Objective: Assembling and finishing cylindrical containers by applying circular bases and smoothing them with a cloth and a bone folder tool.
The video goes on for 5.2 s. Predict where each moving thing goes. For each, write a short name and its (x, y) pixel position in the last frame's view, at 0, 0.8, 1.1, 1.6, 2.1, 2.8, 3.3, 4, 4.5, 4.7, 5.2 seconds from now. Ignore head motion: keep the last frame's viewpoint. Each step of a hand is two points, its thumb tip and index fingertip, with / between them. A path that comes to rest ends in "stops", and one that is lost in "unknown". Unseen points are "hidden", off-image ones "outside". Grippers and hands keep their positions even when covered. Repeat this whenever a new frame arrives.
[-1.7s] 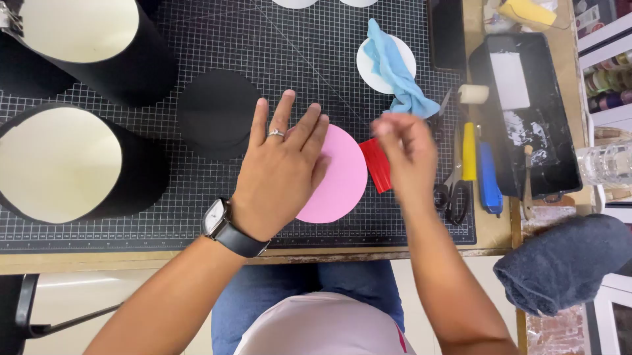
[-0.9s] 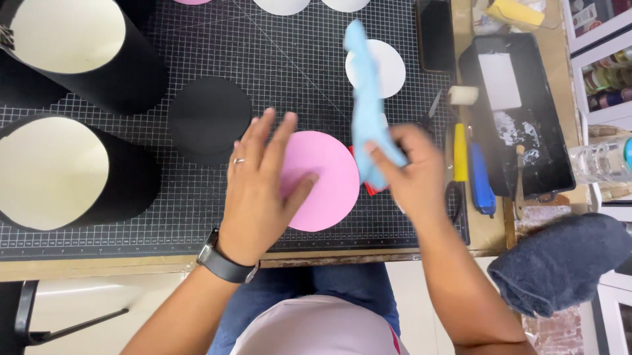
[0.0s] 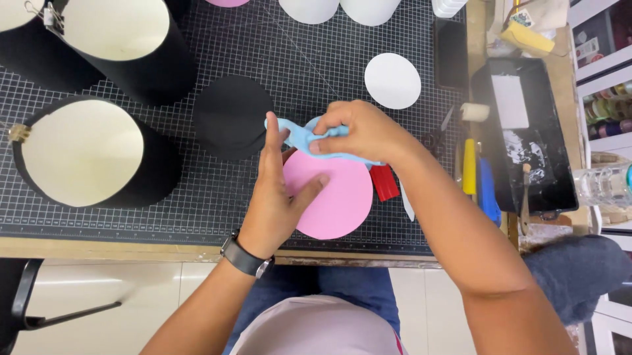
pink cylindrical container: (327, 191) (324, 202) (321, 194) (318, 192) (324, 205) (320, 200) (321, 201) (326, 207) stops
light blue cloth: (321, 141) (326, 157) (368, 202) (338, 157) (369, 199) (359, 206) (350, 181) (341, 184) (391, 191) (359, 184) (350, 173)
left hand: (324, 178)/(268, 119) (315, 191)/(251, 135) (333, 222)/(256, 172) (318, 204)/(245, 152) (326, 203)/(258, 141) (322, 208)/(261, 156) (322, 205)/(263, 131) (331, 212)/(257, 156) (306, 201)/(273, 151) (302, 198)/(276, 150) (297, 194)/(264, 147)
right hand: (312, 149)/(312, 142) (310, 156)/(322, 156) (361, 172)/(390, 188) (312, 146)/(331, 146) (353, 169)/(378, 176) (357, 171)/(368, 180) (321, 149)/(343, 154) (299, 169)/(315, 165) (380, 179)/(393, 180) (337, 169)/(334, 160) (340, 224)/(331, 226)

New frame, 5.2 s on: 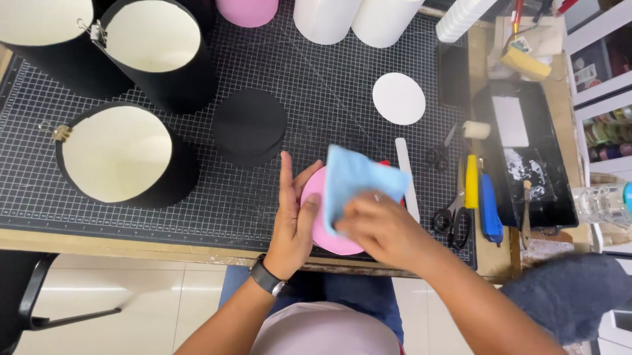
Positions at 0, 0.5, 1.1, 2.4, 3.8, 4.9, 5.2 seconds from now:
pink cylindrical container: (341, 210) (347, 208) (349, 206) (339, 195) (338, 195) (333, 181) (333, 180)
light blue cloth: (357, 184) (365, 113) (340, 105) stops
red plastic scraper: (385, 166) (385, 166) (385, 166) (385, 166) (385, 166) (385, 166) (406, 171)
left hand: (310, 199)/(281, 155) (303, 198)/(289, 158) (306, 194)/(283, 172) (291, 184)/(298, 169) (294, 187)/(299, 166) (287, 170)/(294, 162) (286, 168)/(288, 158)
right hand: (348, 230)/(340, 231) (373, 128)/(387, 104) (377, 207)/(378, 193) (356, 199)/(370, 176) (353, 196)/(367, 174) (419, 182)/(418, 179) (385, 178)/(394, 173)

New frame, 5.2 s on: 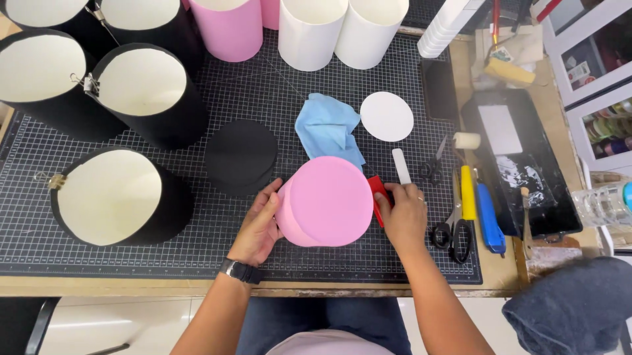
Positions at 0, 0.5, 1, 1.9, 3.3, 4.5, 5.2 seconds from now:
pink cylindrical container: (325, 202) (323, 198) (307, 199) (309, 193) (320, 187) (334, 201) (336, 202)
red plastic scraper: (379, 198) (395, 169) (301, 171) (287, 200) (314, 150) (327, 168) (334, 166)
left hand: (276, 195)/(279, 183) (276, 192)/(280, 178) (318, 258)/(250, 169) (322, 244)/(254, 167) (325, 240)/(284, 168) (346, 252)/(285, 162) (347, 251)/(286, 163)
right hand: (378, 195)/(387, 189) (387, 174)/(397, 158) (314, 177)/(308, 166) (307, 195)/(296, 186) (326, 171)/(321, 159) (343, 184)/(332, 170) (343, 182)/(340, 168)

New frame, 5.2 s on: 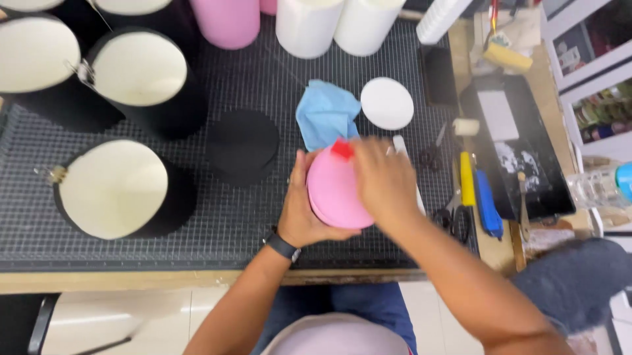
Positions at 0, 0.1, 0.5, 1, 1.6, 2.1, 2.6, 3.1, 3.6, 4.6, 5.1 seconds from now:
pink cylindrical container: (345, 186) (348, 183) (345, 184) (348, 184) (347, 182) (341, 198) (341, 202) (345, 197) (340, 190) (347, 202) (351, 199)
red plastic scraper: (344, 150) (328, 188) (337, 159) (333, 187) (391, 162) (341, 168) (338, 173) (323, 212) (357, 177) (333, 187) (338, 218)
left hand: (356, 234)/(295, 148) (355, 233)/(294, 149) (354, 231)/(292, 150) (356, 230)/(290, 150) (361, 226)/(287, 170) (353, 253)/(280, 158) (353, 247)/(282, 161) (353, 246)/(283, 162) (361, 238)/(282, 179) (361, 247)/(287, 167) (362, 243)/(289, 166)
right hand: (351, 167)/(347, 152) (344, 189)/(336, 174) (347, 167)/(343, 152) (346, 189)/(338, 176) (380, 158)/(380, 147) (349, 185)/(345, 170) (343, 181)/(341, 166) (342, 208)/(333, 195) (359, 187)/(358, 171) (346, 193)/(338, 182) (352, 215)/(341, 199)

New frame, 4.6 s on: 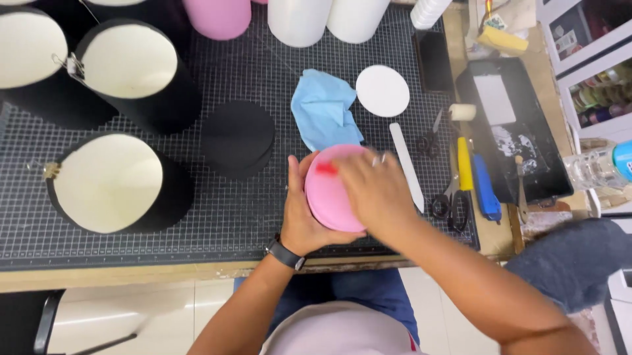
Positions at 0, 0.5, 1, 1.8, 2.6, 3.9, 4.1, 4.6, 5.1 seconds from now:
pink cylindrical container: (344, 188) (348, 185) (345, 184) (353, 177) (331, 174) stops
red plastic scraper: (328, 169) (332, 201) (346, 143) (386, 139) (386, 151) stops
white bone folder: (407, 168) (407, 168) (407, 168) (407, 168) (421, 149) (488, 74) (498, 50) (477, 60) (369, 43)
left hand: (358, 233)/(282, 155) (360, 229)/(284, 153) (364, 231)/(287, 157) (310, 196)/(295, 160) (287, 175)/(287, 159) stops
right hand: (342, 180)/(334, 169) (349, 202)/(337, 186) (357, 162)/(348, 146) (391, 160)/(387, 149) (400, 148)/(408, 146) (390, 164)/(389, 158) (377, 137)/(376, 132) (370, 132)/(371, 126) (339, 108)/(341, 105)

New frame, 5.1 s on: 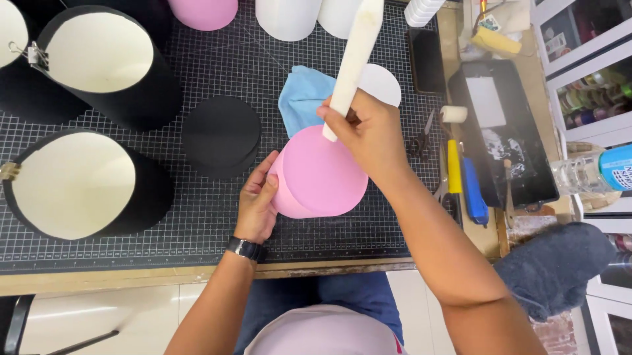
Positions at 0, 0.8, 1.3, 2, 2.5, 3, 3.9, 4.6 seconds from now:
white bone folder: (354, 64) (338, 73) (325, 160) (375, 206) (395, 207) (432, 198) (441, 135) (452, 135)
right hand: (328, 111)/(331, 108) (292, 122)/(293, 114) (286, 181)/(280, 175) (322, 227)/(316, 221) (330, 226)/(329, 221) (361, 208)/(360, 205) (370, 150)/(369, 146) (384, 155)/(380, 153)

